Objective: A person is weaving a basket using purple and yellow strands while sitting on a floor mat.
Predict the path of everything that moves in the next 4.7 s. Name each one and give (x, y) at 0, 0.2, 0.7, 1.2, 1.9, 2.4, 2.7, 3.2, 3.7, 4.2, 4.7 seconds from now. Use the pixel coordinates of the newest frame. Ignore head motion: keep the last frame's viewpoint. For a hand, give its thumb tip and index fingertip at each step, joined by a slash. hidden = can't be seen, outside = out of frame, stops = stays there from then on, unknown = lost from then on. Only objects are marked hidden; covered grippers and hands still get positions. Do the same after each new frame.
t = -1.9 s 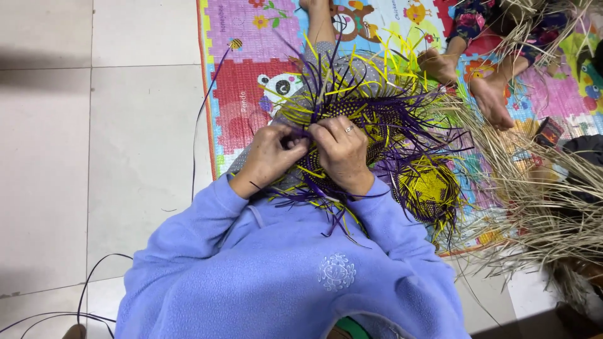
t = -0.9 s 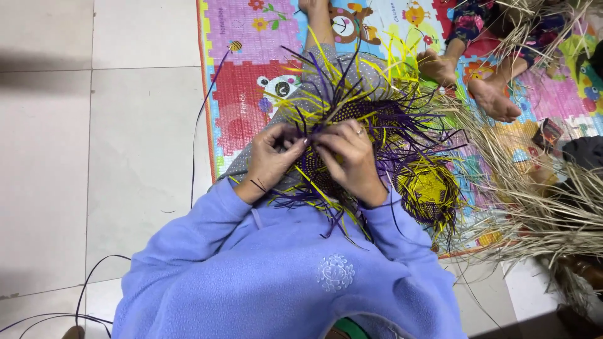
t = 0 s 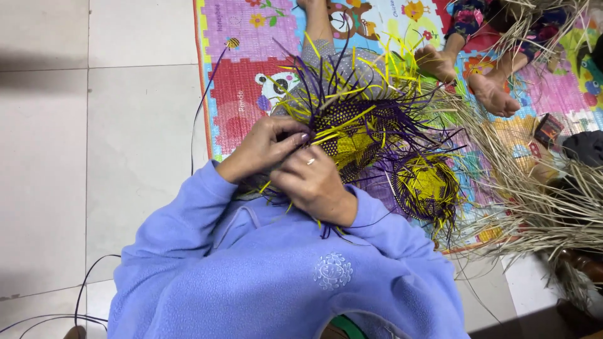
large purple and yellow woven basket: (352, 140) (348, 139) (345, 139) stops
left hand: (301, 139)/(306, 135) (300, 143)/(295, 136) (290, 142)/(287, 143) (292, 146)/(295, 143) (290, 138)/(293, 136) (293, 138)/(294, 138) (295, 137)/(293, 134) (282, 134)/(289, 139) (291, 144)/(293, 140) (289, 142)/(290, 138) (288, 144)/(285, 145)
right hand: (273, 177)/(270, 176) (270, 184)/(265, 178) (297, 152)/(299, 150) (297, 137)/(291, 133) (300, 129)/(296, 129) (298, 149)/(295, 146) (297, 151)/(296, 142) (298, 151)/(296, 141) (298, 153)/(295, 144) (310, 162)/(309, 149) (297, 152)/(298, 138)

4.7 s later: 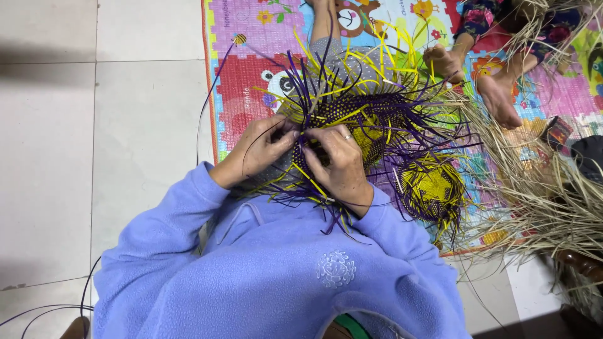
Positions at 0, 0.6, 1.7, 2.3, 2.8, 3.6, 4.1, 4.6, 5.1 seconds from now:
left hand: (295, 138)/(292, 138) (296, 138)/(292, 140) (294, 139)/(291, 140) (295, 134)/(293, 133) (298, 134)/(300, 131) (296, 135)/(299, 132) (293, 131)/(296, 136) (296, 136)/(298, 134) (303, 134)/(303, 132)
right hand: (305, 146)/(306, 131) (304, 139)/(304, 137) (304, 144)/(299, 140) (305, 126)/(309, 129) (308, 127)/(307, 123) (307, 131)/(307, 130) (308, 132)/(306, 131) (315, 134)/(308, 135) (315, 127)/(316, 121)

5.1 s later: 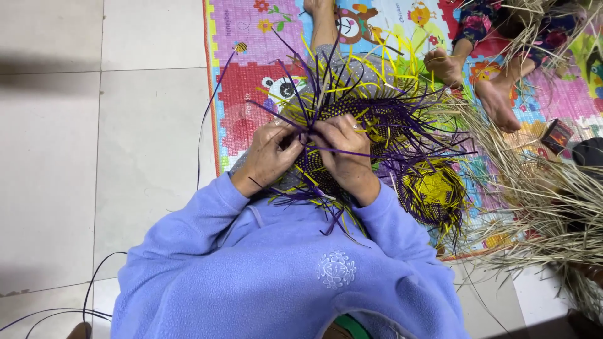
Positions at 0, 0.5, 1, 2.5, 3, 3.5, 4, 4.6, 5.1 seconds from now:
left hand: (301, 140)/(301, 138) (302, 143)/(305, 139) (306, 138)/(304, 137) (304, 136)/(297, 140) (305, 143)/(295, 137) (255, 154)/(257, 151) (286, 161)/(283, 154) (295, 152)/(296, 151) (295, 154)/(297, 152)
right hand: (312, 133)/(313, 127) (314, 127)/(309, 129) (306, 178)/(308, 174) (264, 205)/(270, 201) (271, 208)/(281, 201) (292, 201)/(299, 197) (289, 201)/(300, 197) (290, 201)/(296, 198) (311, 161)/(307, 157)

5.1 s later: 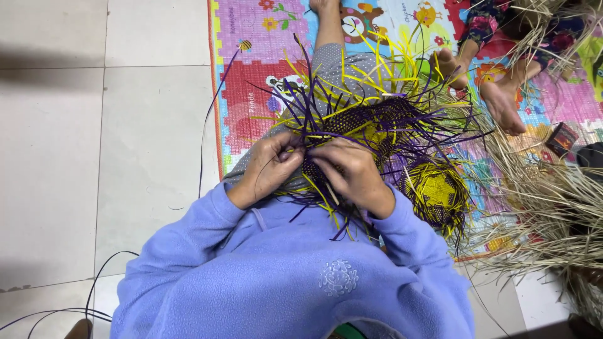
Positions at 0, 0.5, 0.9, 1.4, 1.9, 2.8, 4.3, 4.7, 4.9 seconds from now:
left hand: (299, 155)/(301, 152) (300, 153)/(303, 151) (304, 144)/(307, 144) (300, 147)/(303, 147) (301, 147)/(302, 145) (304, 148)/(309, 142) (299, 149)/(297, 150) (301, 152)/(297, 152) (298, 150)/(293, 153)
right hand: (315, 162)/(311, 158) (311, 143)/(303, 140) (309, 141)/(305, 139) (312, 163)/(309, 160) (308, 162)/(307, 150) (311, 160)/(310, 147) (307, 161)/(308, 142) (304, 151)/(304, 150) (310, 142)/(311, 143)

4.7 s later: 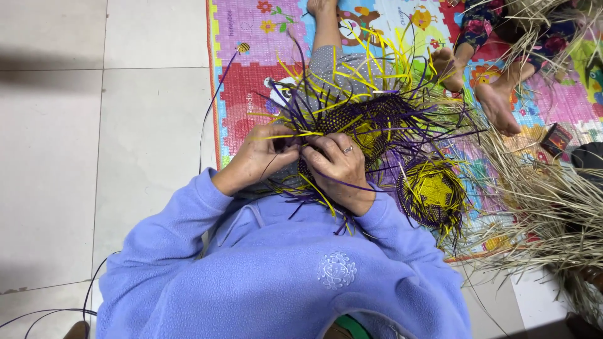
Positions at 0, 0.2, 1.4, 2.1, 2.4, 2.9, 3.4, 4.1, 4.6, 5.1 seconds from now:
left hand: (300, 153)/(296, 153) (298, 150)/(292, 153) (302, 151)/(301, 148) (302, 147)/(300, 148) (299, 144)/(296, 145) (300, 144)/(303, 141) stops
right hand: (304, 151)/(304, 150) (310, 142)/(311, 143) (327, 168)/(319, 158) (309, 137)/(306, 136) (309, 130)/(307, 129) (311, 138)/(308, 130) (315, 135)/(310, 133) (315, 150)/(307, 141) (314, 135)/(312, 130) (316, 127)/(311, 129)

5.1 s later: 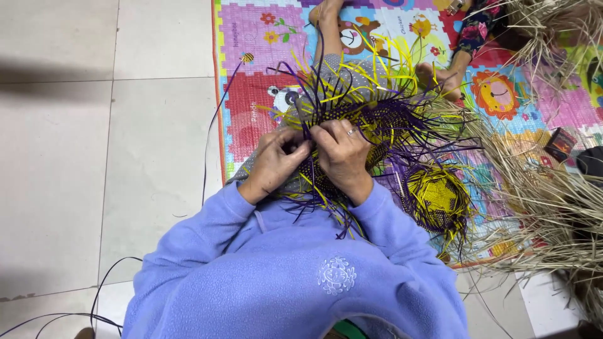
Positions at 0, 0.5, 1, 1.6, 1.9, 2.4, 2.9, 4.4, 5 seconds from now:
left hand: (308, 146)/(306, 144) (308, 145)/(305, 146) (306, 147)/(301, 142) (306, 146)/(299, 144) (306, 143)/(307, 137) (304, 149)/(297, 146) (297, 147)/(296, 143) (300, 141)/(304, 145) (299, 139)/(293, 148)
right hand: (317, 131)/(312, 132) (304, 179)/(307, 177) (314, 150)/(313, 140) (314, 144)/(309, 134) (318, 144)/(313, 139) (279, 201)/(274, 194) (307, 155)/(313, 141) (306, 154)/(304, 153) (309, 155)/(304, 145)

